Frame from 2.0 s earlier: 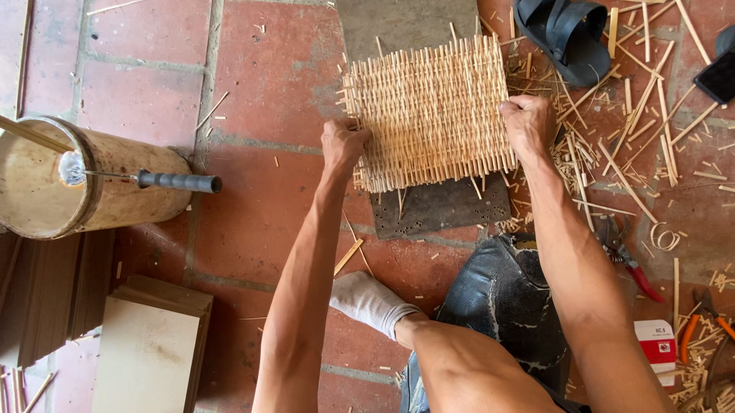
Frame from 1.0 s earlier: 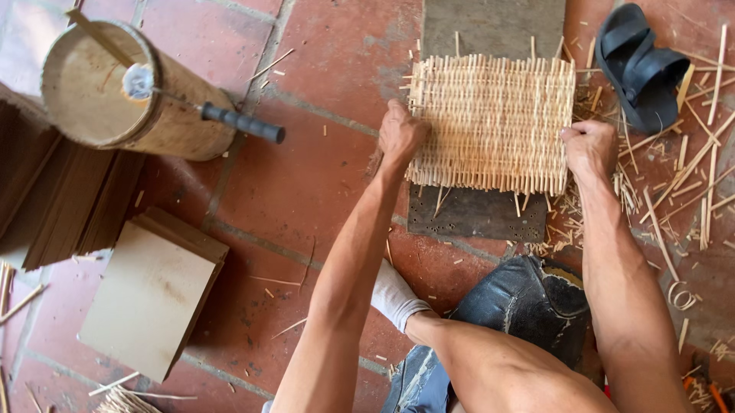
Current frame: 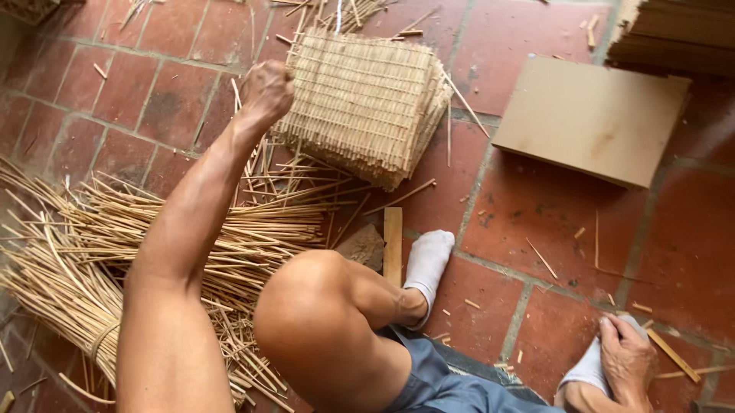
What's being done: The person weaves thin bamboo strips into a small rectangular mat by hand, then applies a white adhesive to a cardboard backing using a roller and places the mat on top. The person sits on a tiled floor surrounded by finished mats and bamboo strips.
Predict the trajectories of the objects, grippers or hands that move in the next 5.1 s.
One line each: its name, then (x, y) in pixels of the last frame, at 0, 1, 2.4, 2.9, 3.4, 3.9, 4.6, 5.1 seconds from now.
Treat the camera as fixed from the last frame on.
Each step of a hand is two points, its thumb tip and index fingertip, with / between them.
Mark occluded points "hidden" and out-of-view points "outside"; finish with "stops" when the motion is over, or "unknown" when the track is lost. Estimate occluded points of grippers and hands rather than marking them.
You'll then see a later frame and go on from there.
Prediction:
woven bamboo mat: (354, 98) (354, 98) hidden (519, 247) (513, 254) (514, 257) (520, 262) (526, 264)
short flat bamboo stick: (673, 354) (673, 354) (655, 345) (704, 368) (631, 232) (622, 239) (607, 228) (582, 221)
left hand: (281, 72)/(287, 87) (271, 84)/(263, 71) unknown
right hand: (606, 319)/(606, 317) (604, 328)/(606, 323) (649, 358)/(664, 347) (691, 366)/(692, 373) (625, 239)/(623, 234) (617, 243)/(612, 239) (600, 229)/(592, 226) (580, 225)/(572, 223)

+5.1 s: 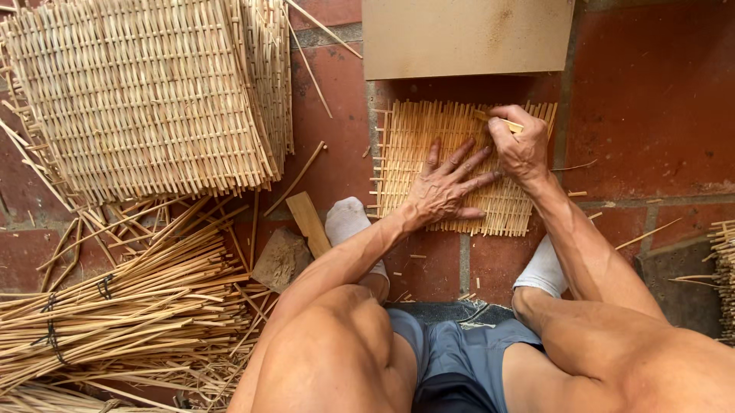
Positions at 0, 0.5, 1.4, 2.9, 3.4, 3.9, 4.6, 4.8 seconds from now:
short flat bamboo stick: (500, 122) (482, 122) (451, 118) (428, 115) (430, 114) (553, 113) (535, 125) (542, 124)
left hand: (485, 218)/(498, 170) (476, 225)/(491, 180) (478, 229)/(488, 183) (473, 227)/(480, 182) (475, 226)/(480, 180) (477, 227)/(489, 179) (488, 227)/(503, 180) (489, 226)/(503, 179)
right hand: (499, 119)/(492, 116) (477, 118)/(472, 112) (450, 117)/(444, 112) (425, 115)/(419, 110) (428, 111)/(424, 107) (544, 106)/(540, 105) (532, 121)/(528, 121) (536, 118)/(528, 116)

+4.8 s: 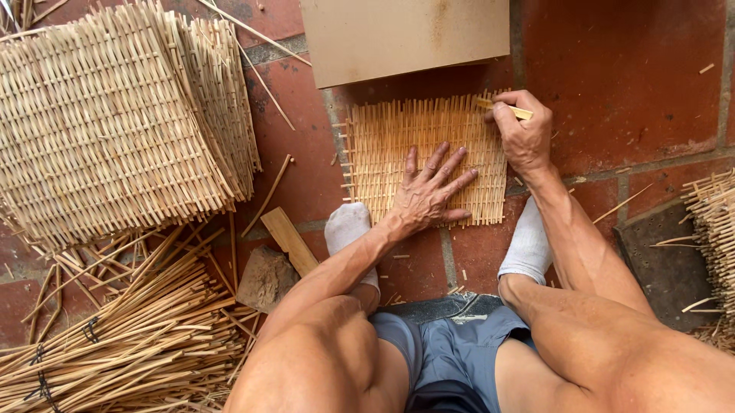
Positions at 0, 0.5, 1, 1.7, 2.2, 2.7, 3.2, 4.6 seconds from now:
woven bamboo mat: (427, 161) (431, 162) (437, 159) (445, 156) (440, 157) (439, 158) (424, 154) (423, 156)
short flat bamboo stick: (504, 109) (480, 111) (459, 118) (433, 127) (446, 116) (517, 157) (504, 212) (501, 213)
left hand: (470, 217)/(477, 168) (472, 217)/(480, 169) (438, 217)/(444, 197) (429, 214)/(431, 197) (427, 189)/(426, 170) (398, 127)/(413, 112) (453, 189)/(466, 158) (477, 195)/(500, 164)
right hand: (497, 103)/(490, 103) (474, 108)/(469, 107) (449, 124)/(458, 135) (421, 134)/(432, 136) (425, 108)/(419, 111) (515, 121)/(491, 148) (493, 209)/(492, 216) (492, 207)/(489, 213)

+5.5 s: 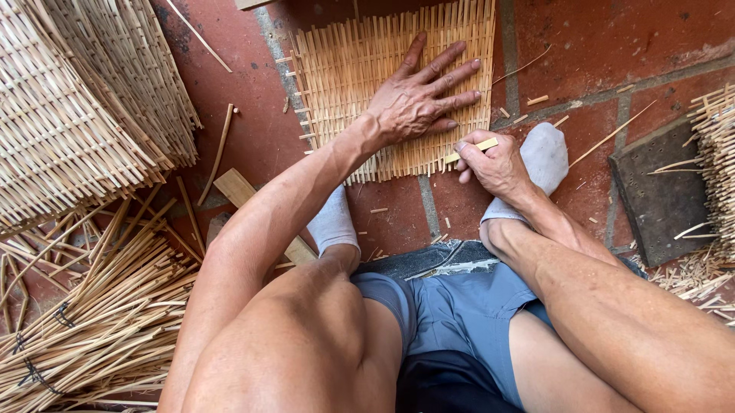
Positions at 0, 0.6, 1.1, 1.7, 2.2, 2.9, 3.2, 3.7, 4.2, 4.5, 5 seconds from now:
woven bamboo mat: (393, 92) (404, 90) (419, 112) (419, 119) (418, 116) (413, 110) stops
short flat bamboo stick: (471, 150) (605, 202) (517, 153) (524, 100) (517, 97) (576, 123) (609, 138) (511, 130) (516, 157) (509, 157) (524, 140)
left hand: (457, 132)/(483, 93) (477, 82)/(487, 29) (447, 118)/(436, 62) (456, 164)/(448, 97) (454, 162)/(446, 94) (449, 172)/(448, 110) (454, 172)/(451, 107) (449, 181)/(446, 112) (449, 179)/(452, 118) stops
right hand: (461, 146)/(457, 153) (603, 194)/(593, 182) (522, 151)/(508, 146) (531, 89)/(522, 98) (520, 88)/(513, 95) (575, 82)/(583, 90) (587, 121)/(587, 132) (518, 117)/(507, 128) (526, 141)/(514, 149) (512, 146)/(504, 154) (527, 127)/(518, 135)

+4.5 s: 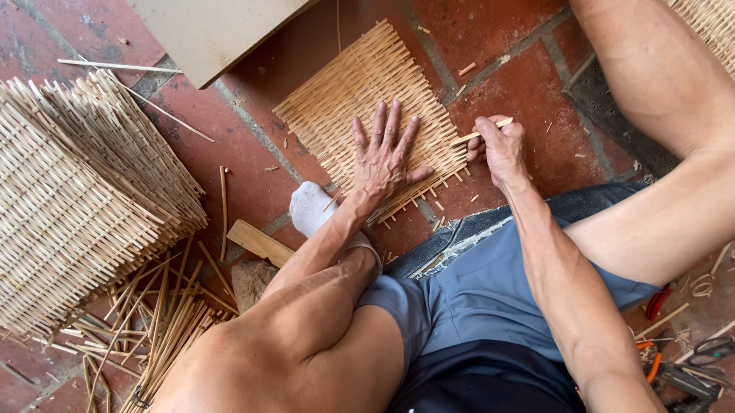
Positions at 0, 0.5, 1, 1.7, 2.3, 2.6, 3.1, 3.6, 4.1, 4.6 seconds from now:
short flat bamboo stick: (481, 131) (485, 110) (467, 100) (461, 74) (451, 78) (456, 65) (442, 63) (442, 45) (437, 47) (434, 27)
left hand: (434, 169)/(414, 114) (435, 171)/(411, 112) (434, 173)/(405, 111) (428, 154)/(400, 97) (430, 157)/(394, 95) (431, 154)/(401, 94) (432, 158)/(397, 95) (428, 142)/(399, 94) stops
right hand: (478, 120)/(476, 130) (482, 97)/(479, 108) (464, 85)/(460, 97) (460, 64)/(456, 73) (447, 68)/(444, 79) (455, 53)/(450, 64) (442, 52)/(438, 63) (439, 30)/(437, 41) (435, 35)/(432, 46) (432, 11)/(429, 24)

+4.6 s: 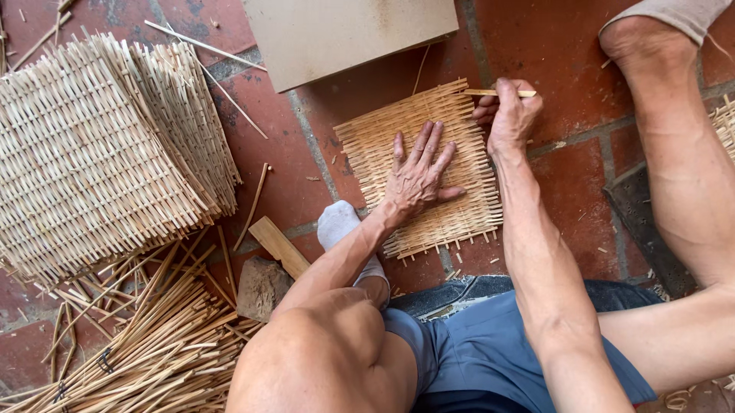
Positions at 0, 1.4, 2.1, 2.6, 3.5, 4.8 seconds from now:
short flat bamboo stick: (498, 93) (510, 113) (503, 125) (505, 141) (533, 159) hidden
left hand: (464, 192)/(450, 142) (462, 191)/(449, 140) (462, 191)/(444, 136) (461, 192)/(446, 140) (452, 176)/(436, 144) (435, 195)/(426, 166)
right hand: (502, 79)/(495, 89) (506, 105)/(499, 113) (506, 115)/(500, 121) (499, 132)/(493, 138) (528, 137)/(517, 150) (479, 176)/(483, 183)

